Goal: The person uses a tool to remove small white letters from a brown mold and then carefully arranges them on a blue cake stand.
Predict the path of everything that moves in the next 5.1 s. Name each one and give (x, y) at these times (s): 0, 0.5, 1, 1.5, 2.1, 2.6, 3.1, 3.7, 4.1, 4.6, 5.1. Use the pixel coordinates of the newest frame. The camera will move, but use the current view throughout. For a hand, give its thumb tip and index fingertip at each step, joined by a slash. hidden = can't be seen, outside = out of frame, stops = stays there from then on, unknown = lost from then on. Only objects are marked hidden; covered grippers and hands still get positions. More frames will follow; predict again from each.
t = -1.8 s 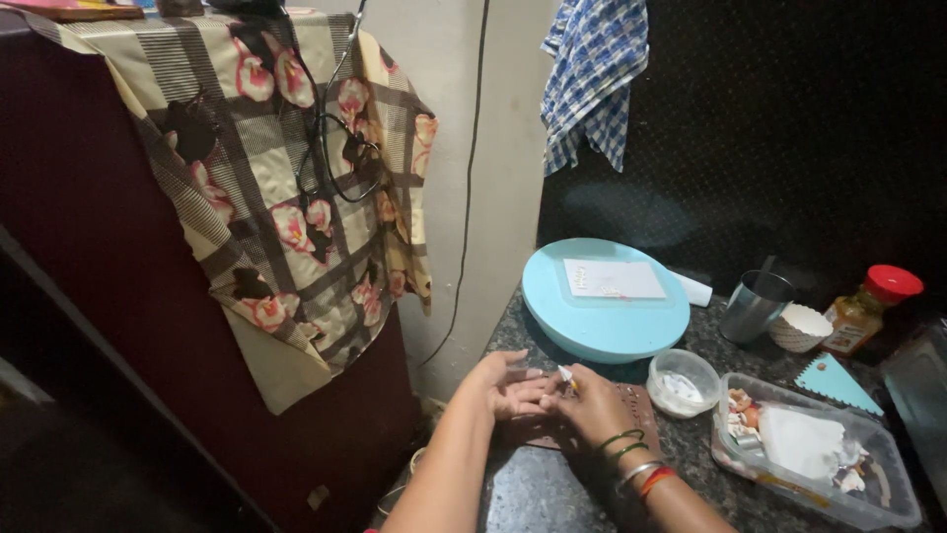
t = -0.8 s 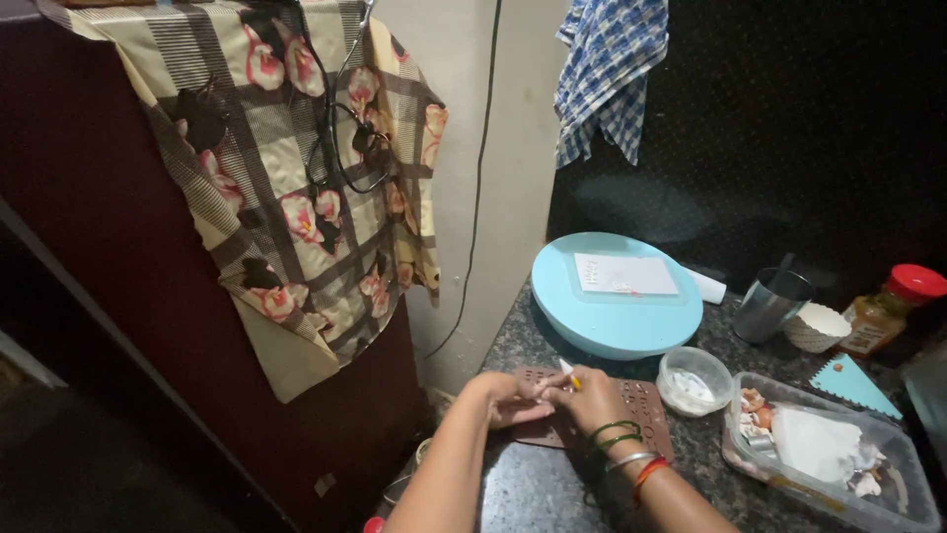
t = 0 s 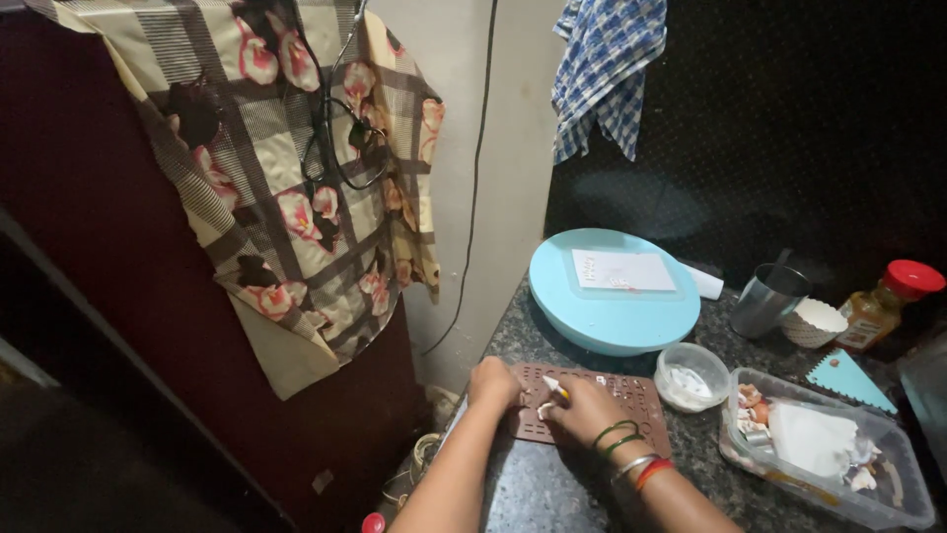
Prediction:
yellow modelling tool with white tips: (565, 394) (574, 405) (571, 412) (596, 413) (594, 408) (595, 406) (595, 404) (594, 404) (594, 401) (584, 402) (574, 403)
left hand: (526, 391)/(507, 381) (550, 402)/(515, 382) (538, 404)/(514, 378) (529, 404)/(512, 377) (519, 425)/(510, 399) stops
right hand: (545, 412)/(550, 389) (565, 418)/(563, 406) (568, 409)/(561, 404) (559, 415)/(561, 407) (559, 414)/(559, 415) (565, 410)/(559, 404) (566, 407)/(559, 402) (560, 408)/(556, 400) (555, 407)/(556, 404) (553, 411)/(558, 417) (549, 413)/(559, 404)

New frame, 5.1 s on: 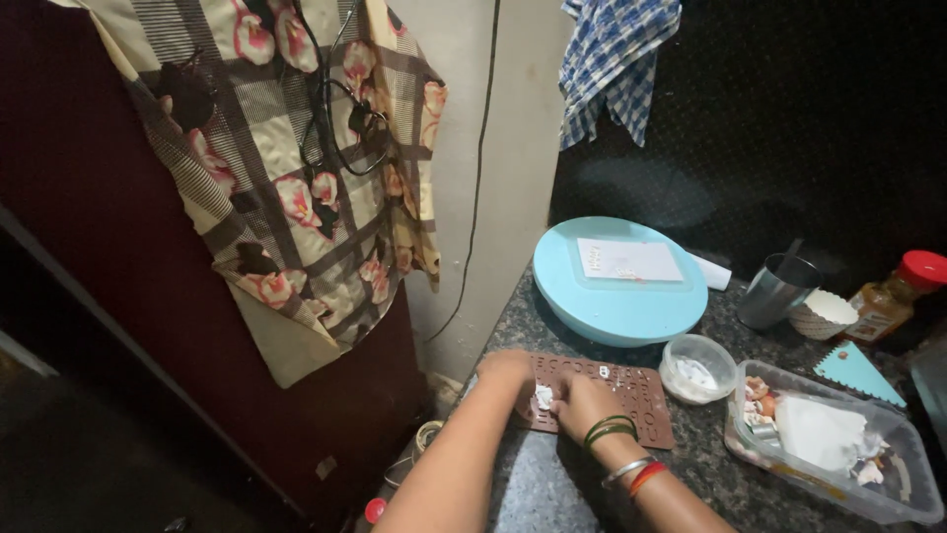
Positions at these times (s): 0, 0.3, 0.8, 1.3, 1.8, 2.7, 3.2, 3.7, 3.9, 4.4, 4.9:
yellow modelling tool with white tips: (579, 394) (573, 395) (600, 379) (598, 373) (600, 377) (607, 391) (563, 376) (558, 384) (569, 376) (568, 378) (562, 392)
right hand: (553, 404)/(564, 395) (567, 400)/(573, 388) (559, 397)/(562, 390) (566, 393)/(557, 382) (574, 388)/(558, 376) (565, 401)/(567, 393) (549, 401)/(553, 369) (542, 402)/(550, 379) (555, 380)/(555, 365) (552, 395)/(557, 371) (549, 410)/(554, 395)

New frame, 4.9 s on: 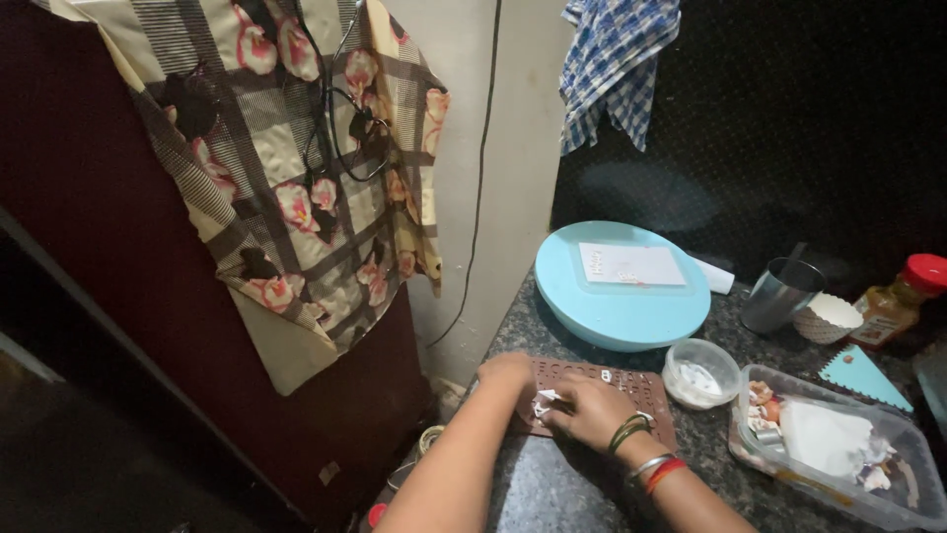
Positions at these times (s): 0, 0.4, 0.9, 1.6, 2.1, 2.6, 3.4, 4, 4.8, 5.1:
yellow modelling tool with white tips: (562, 397) (611, 363) (595, 411) (593, 376) (712, 327) (684, 300) (634, 357) (656, 376) stops
small lump of white fondant: (542, 407) (574, 369) (543, 399) (560, 396) (669, 341) (650, 319) (634, 308) stops
white fondant letter H: hidden (573, 384) (573, 384) (573, 384) (573, 384) (573, 384) (573, 384) (575, 378) (592, 374) (593, 371)
left hand: (525, 420)/(515, 382) (528, 421)/(519, 382) (523, 425)/(513, 387) (524, 424)/(514, 386) (574, 361)/(554, 341) (578, 322)/(571, 318) (528, 342)/(510, 341) (558, 370)/(549, 360) (566, 379)/(573, 358) (567, 379)/(577, 365)
right hand: (549, 415)/(554, 399) (582, 373)/(579, 378) (546, 405)/(553, 390) (574, 396)/(575, 389) (666, 331)/(669, 335) (650, 318)/(645, 310) (621, 369)/(622, 361) (580, 389)/(582, 359) (581, 378)/(583, 367) (590, 381)/(593, 374)

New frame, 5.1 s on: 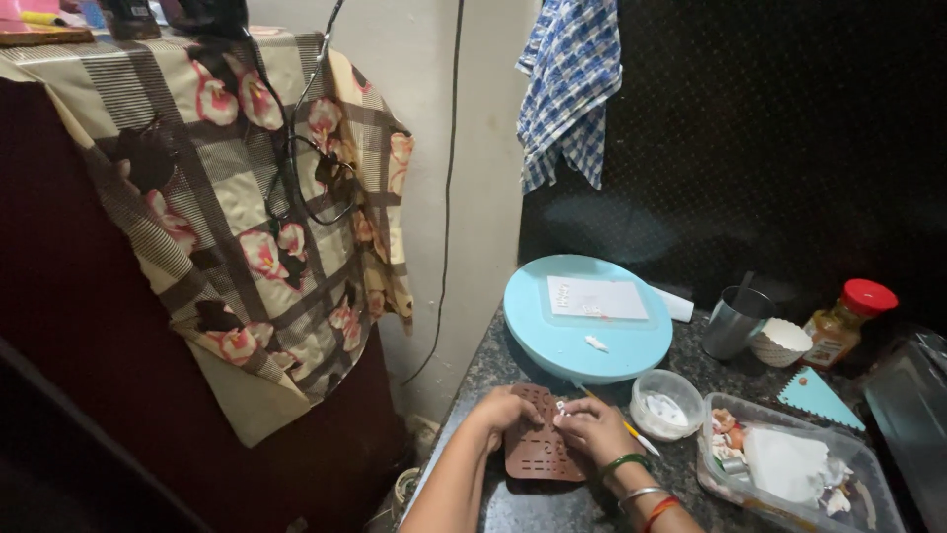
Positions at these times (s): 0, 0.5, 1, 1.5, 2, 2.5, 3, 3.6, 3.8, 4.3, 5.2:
brown silicone alphabet mold: (547, 441) (547, 442) (550, 440) (549, 434) (567, 445) stops
white fondant letter H: (561, 407) (558, 412) (569, 415) (581, 419) (564, 377) (563, 365) (562, 364) (565, 363) (570, 361) (602, 361) (604, 333)
left hand: (536, 418)/(545, 401) (538, 421)/(548, 401) (545, 415)/(555, 401) (513, 407)/(508, 402) (551, 356)/(572, 368) (553, 360)/(565, 351) (553, 360)/(565, 351) (551, 357)/(567, 351) (554, 357)/(567, 350) (585, 344)/(599, 347) (578, 312)/(588, 321)
right hand: (559, 417)/(562, 410) (572, 416)/(565, 414) (572, 416)/(560, 407) (593, 412)/(575, 394) (580, 384)/(565, 337) (575, 377)/(583, 364) (573, 372)/(580, 368) (571, 370)/(583, 358) (579, 373)/(577, 347) (614, 364)/(614, 353) (617, 326)/(621, 320)

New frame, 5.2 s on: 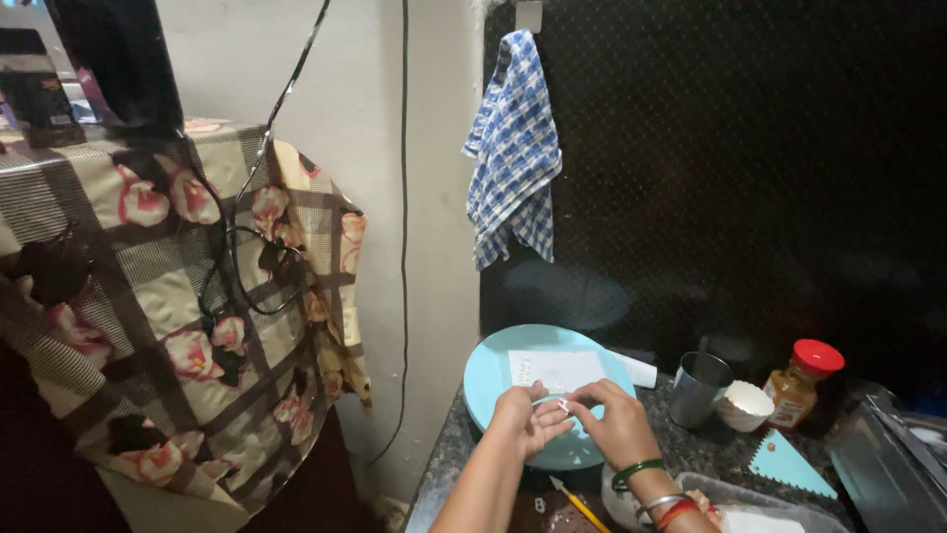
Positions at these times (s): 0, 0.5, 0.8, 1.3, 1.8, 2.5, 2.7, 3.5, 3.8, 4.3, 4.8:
brown silicone alphabet mold: (550, 518) (550, 518) (550, 518) (550, 518) (550, 518) (534, 515) (533, 514) (523, 517) (524, 521) (518, 517) (515, 518)
white fondant letter H: (564, 404) (579, 378) stops
white fondant letter B: (539, 505) (539, 505) (539, 505) (539, 505) (539, 505) (543, 480) (544, 482) (546, 500) (543, 512) (534, 508) (543, 499)
left hand: (536, 385)/(548, 392) (524, 362)/(538, 360) (508, 371)/(517, 371) (506, 378)/(518, 375) (506, 382)/(518, 381) (522, 472)/(529, 478) (519, 480)/(519, 486) (530, 501)/(545, 508) (526, 500)/(537, 509) (521, 495)/(536, 500) (532, 504)/(537, 504)
right hand: (570, 405)/(574, 397) (579, 370)/(580, 371) (583, 376)/(585, 376) (575, 367)/(579, 370) (578, 370)/(583, 369) (555, 482)/(552, 471) (561, 500)/(549, 473) (551, 498)/(546, 498) (546, 505)/(543, 506) (544, 505)/(531, 485) (552, 497)/(525, 449)

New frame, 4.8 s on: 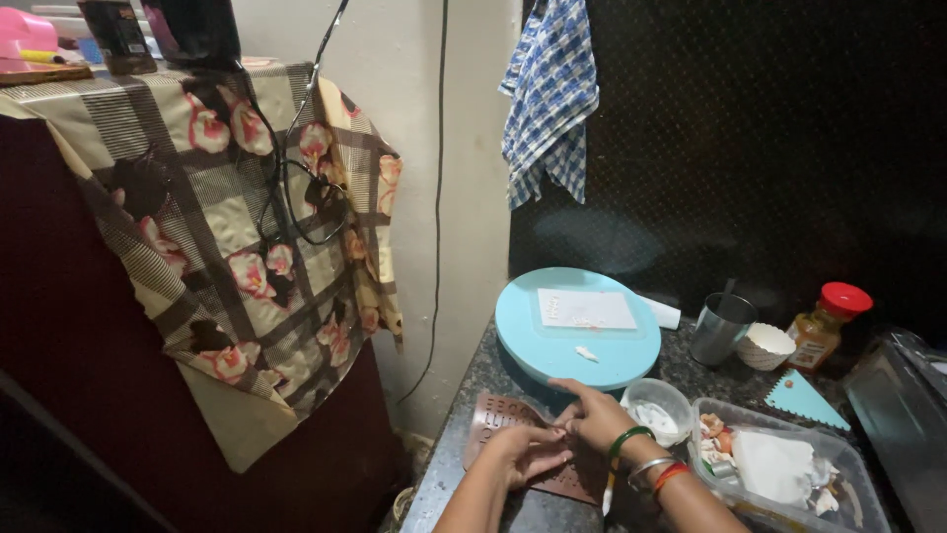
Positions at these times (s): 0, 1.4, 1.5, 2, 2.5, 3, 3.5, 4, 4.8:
brown silicone alphabet mold: (536, 452) (575, 434) stops
white fondant letter B: (565, 431) (568, 372) (577, 361) (604, 330) (627, 309) (624, 297) (623, 305) stops
left hand: (554, 434)/(560, 435) (550, 354)/(570, 361) (556, 344)/(577, 352) (582, 315)/(596, 322) (560, 304)/(567, 294) (555, 305)/(563, 296) (599, 361)/(604, 363) (629, 432)/(631, 439) outside
right hand: (575, 426)/(551, 382) (577, 370)/(579, 364) (583, 360)/(583, 349) (612, 322)/(610, 320) (629, 303)/(633, 301) (630, 294)/(627, 292) (639, 355)/(636, 347) (664, 449)/(660, 438) outside

